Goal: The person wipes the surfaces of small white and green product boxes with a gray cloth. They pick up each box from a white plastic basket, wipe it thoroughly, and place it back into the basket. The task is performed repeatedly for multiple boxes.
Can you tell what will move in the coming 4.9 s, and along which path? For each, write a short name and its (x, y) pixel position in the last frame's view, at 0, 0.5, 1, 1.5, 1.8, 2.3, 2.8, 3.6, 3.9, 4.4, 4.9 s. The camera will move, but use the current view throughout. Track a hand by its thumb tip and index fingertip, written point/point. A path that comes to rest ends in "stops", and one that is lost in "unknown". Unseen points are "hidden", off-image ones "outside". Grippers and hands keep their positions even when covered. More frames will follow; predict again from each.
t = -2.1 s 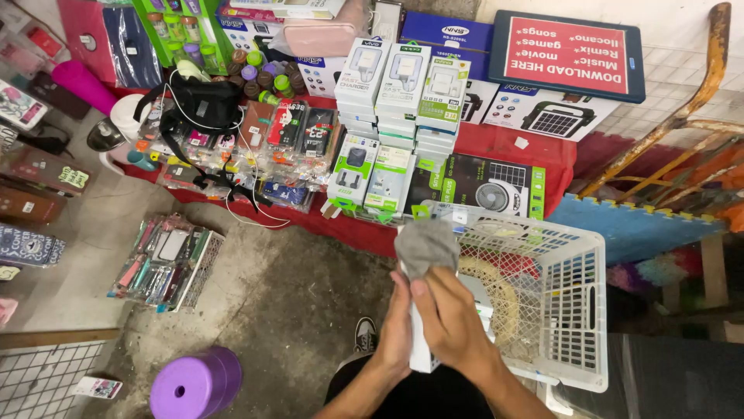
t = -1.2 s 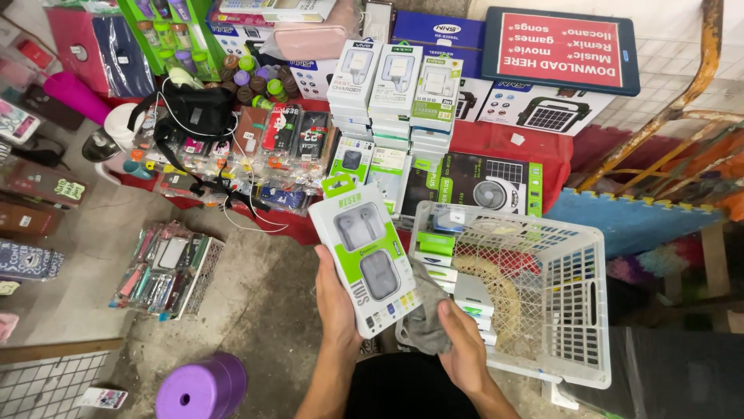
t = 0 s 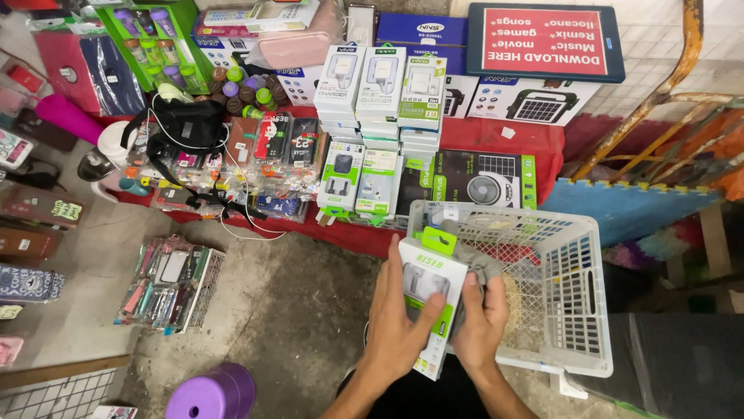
gray cloth: (477, 265) (438, 258) (418, 267) (428, 268) (412, 286) (405, 320) (393, 309) (425, 276) (426, 281) (410, 292) (375, 317)
white and green box of gray earbuds: (430, 303) (408, 330) (398, 342) (399, 326) (388, 323) (413, 348) (369, 285) (417, 352) (402, 337) (383, 333) (352, 284)
left hand: (441, 294)/(393, 240) (420, 316)/(422, 260) (383, 269)/(419, 268) (372, 266)/(413, 261) (374, 258)/(413, 253) (386, 272)/(415, 284) (326, 261)/(384, 240) (401, 297)/(427, 290) (380, 292)/(409, 279) (366, 270)/(406, 260) (302, 242)/(352, 226)
right hand: (471, 277)/(465, 260) (451, 279)/(434, 268) (406, 319)/(393, 299) (413, 323)/(411, 284) (391, 360)/(395, 311) (411, 352)/(409, 344) (370, 402)/(377, 337) (416, 316)/(427, 246) (395, 318)/(422, 248) (394, 351)/(399, 296) (375, 387)/(366, 349)

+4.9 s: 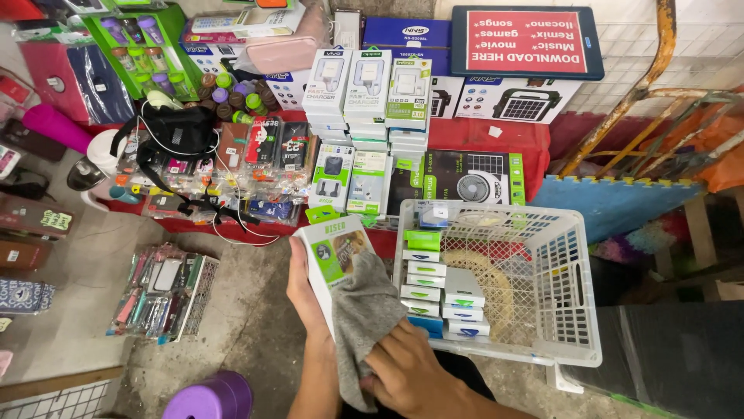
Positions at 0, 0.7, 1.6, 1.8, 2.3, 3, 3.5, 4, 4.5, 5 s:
gray cloth: (364, 312) (398, 310) (451, 327) (465, 337) (575, 320) (552, 328) (571, 316) (563, 294) (557, 292) (542, 287)
white and green box of gray earbuds: (339, 279) (353, 299) (434, 282) (449, 279) (522, 256) (483, 273) (477, 273) (471, 268) stops
left hand: (288, 240)/(338, 222) (305, 250)/(344, 234) (415, 244)/(428, 221) (430, 233)/(450, 220) (531, 264)/(506, 229) (491, 285)/(489, 270) (479, 293)/(477, 275) (479, 246)/(488, 237) (385, 111)/(358, 92) (387, 106)/(349, 84)
right hand: (365, 381)/(355, 343) (417, 351)/(396, 337) (450, 312)/(443, 297) (463, 314)/(451, 311) (600, 312)/(583, 302) (573, 319)/(560, 310) (597, 311)/(576, 293) (605, 306)/(571, 280) (594, 308)/(569, 279) (574, 304)/(556, 273)

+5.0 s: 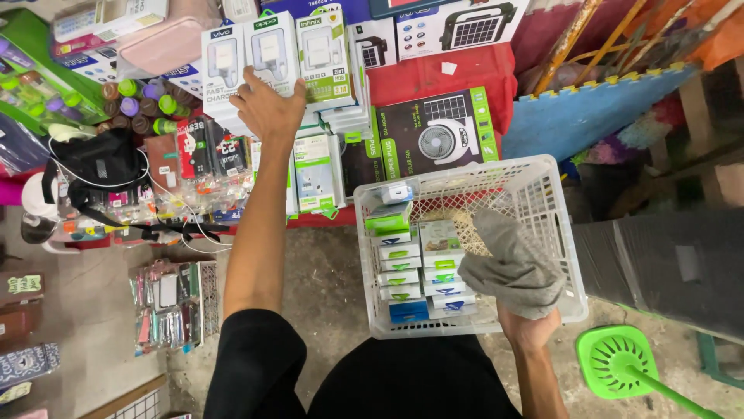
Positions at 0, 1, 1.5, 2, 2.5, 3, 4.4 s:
gray cloth: (514, 265) (472, 276) (459, 280) (414, 298) (421, 288) (362, 288) (383, 266)
white Oppo fast charger box: (272, 56) (416, 256) (404, 318) (390, 358) (381, 346) (359, 365) (360, 335)
left hand: (302, 84)/(245, 69) (425, 320)/(361, 251) (391, 361)/(380, 283) (381, 329)/(391, 280) (355, 321)/(386, 284) (342, 296)/(375, 272) (352, 330)/(355, 274)
right hand: (549, 282)/(528, 246) (482, 296)/(465, 256) (443, 312)/(440, 292) (417, 326)/(412, 311) (419, 296)/(417, 291) (348, 380)/(339, 326) (380, 326)/(373, 288)

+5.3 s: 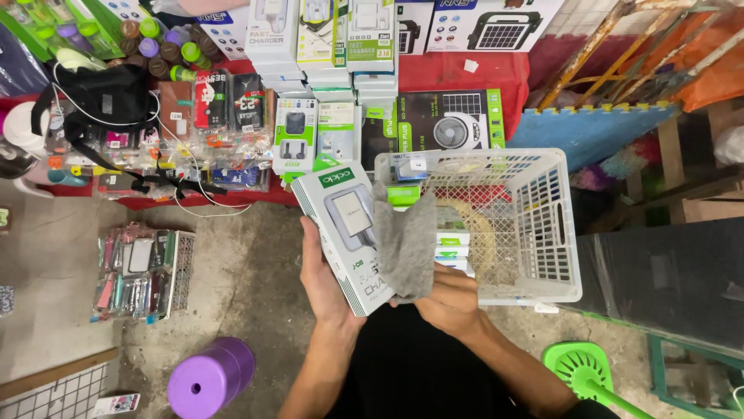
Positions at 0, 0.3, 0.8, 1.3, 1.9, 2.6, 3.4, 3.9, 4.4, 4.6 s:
gray cloth: (407, 242) (391, 253) (431, 206) (425, 259) (454, 202) (409, 191) (412, 172) (392, 231) (401, 217) (392, 227)
white Oppo fast charger box: (349, 236) (367, 231) (405, 259) (380, 227) (414, 259) (388, 247) (393, 241) (372, 213) (383, 236) (367, 231)
left hand: (301, 223)/(358, 199) (335, 229)/(380, 206) (385, 246)/(399, 217) (342, 216)/(332, 186) (403, 258)/(391, 204) (375, 210)/(397, 196) (380, 195)/(413, 187) (345, 183)/(382, 172) (373, 198)/(412, 191) (351, 195)/(389, 185)
right hand: (398, 292)/(401, 289) (400, 309)/(386, 271) (425, 226)/(416, 210) (414, 263)/(407, 249) (447, 244)/(451, 212) (414, 234)/(391, 221) (408, 212)/(404, 165) (401, 278)/(397, 232) (403, 244)/(397, 197) (399, 261)/(393, 215)

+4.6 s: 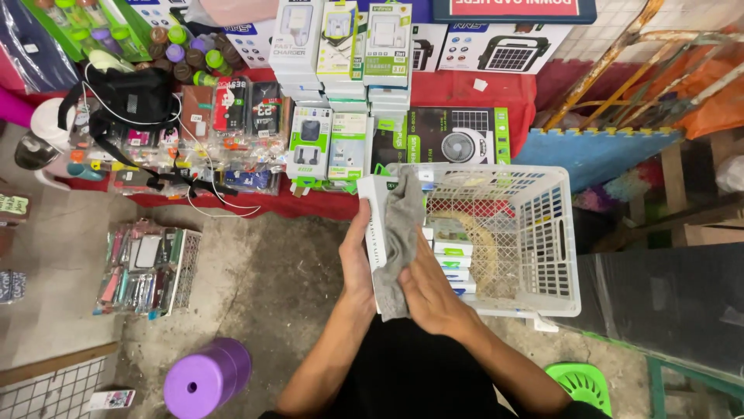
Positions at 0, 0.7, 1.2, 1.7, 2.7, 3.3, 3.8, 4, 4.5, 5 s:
gray cloth: (400, 236) (403, 248) (401, 257) (430, 242) (443, 252) (468, 274) (527, 263) (554, 257) (529, 273) (510, 264)
white Oppo fast charger box: (375, 239) (368, 225) (377, 237) (409, 284) (422, 269) (451, 228) (503, 220) (505, 198) (452, 224) (457, 224)
left hand: (363, 203)/(399, 196) (337, 191)/(373, 177) (347, 205)/(383, 191) (403, 257)/(407, 215) (411, 237)/(436, 230) (435, 189)/(463, 183) (502, 207)/(474, 162) (505, 224)/(534, 168) (454, 247)/(473, 234) (473, 235)/(481, 219)
right hand: (405, 269)/(401, 225) (394, 302)/(390, 260) (401, 303)/(389, 261) (420, 272)/(408, 242) (437, 257)/(437, 228) (459, 286)/(458, 259) (523, 266)/(519, 258) (558, 267)/(557, 259) (536, 276)/(532, 271) (530, 270)/(523, 259)

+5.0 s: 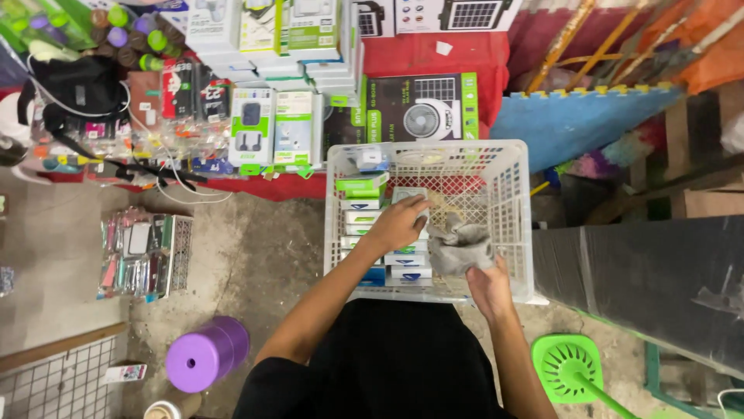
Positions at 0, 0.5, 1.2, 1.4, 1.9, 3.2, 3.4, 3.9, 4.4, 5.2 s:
gray cloth: (462, 249) (416, 247) (372, 235) (365, 201) (387, 229) (335, 232) (321, 235) (348, 225) (324, 234) (317, 247)
white and green box of dark blue earbuds: (250, 126) (242, 124) (252, 135) (284, 180) (343, 228) (337, 288) (335, 291) (333, 276) (328, 281) (304, 249)
left hand: (423, 220)/(432, 202) (270, 156)/(245, 137) (255, 166)/(204, 140) (253, 225)/(204, 171) (191, 268)/(156, 170) (294, 249)/(321, 212) (293, 240)/(322, 207) (275, 231)/(305, 202) (286, 229)/(325, 203) (239, 207)/(294, 185)
right hand: (481, 255)/(476, 242) (450, 267)/(431, 245) (396, 252)/(386, 223) (382, 218)/(377, 192) (379, 244)/(376, 223) (331, 256)/(335, 223) (319, 272)/(315, 243) (344, 275)/(365, 210) (329, 293)/(335, 217) (312, 294)/(316, 236)

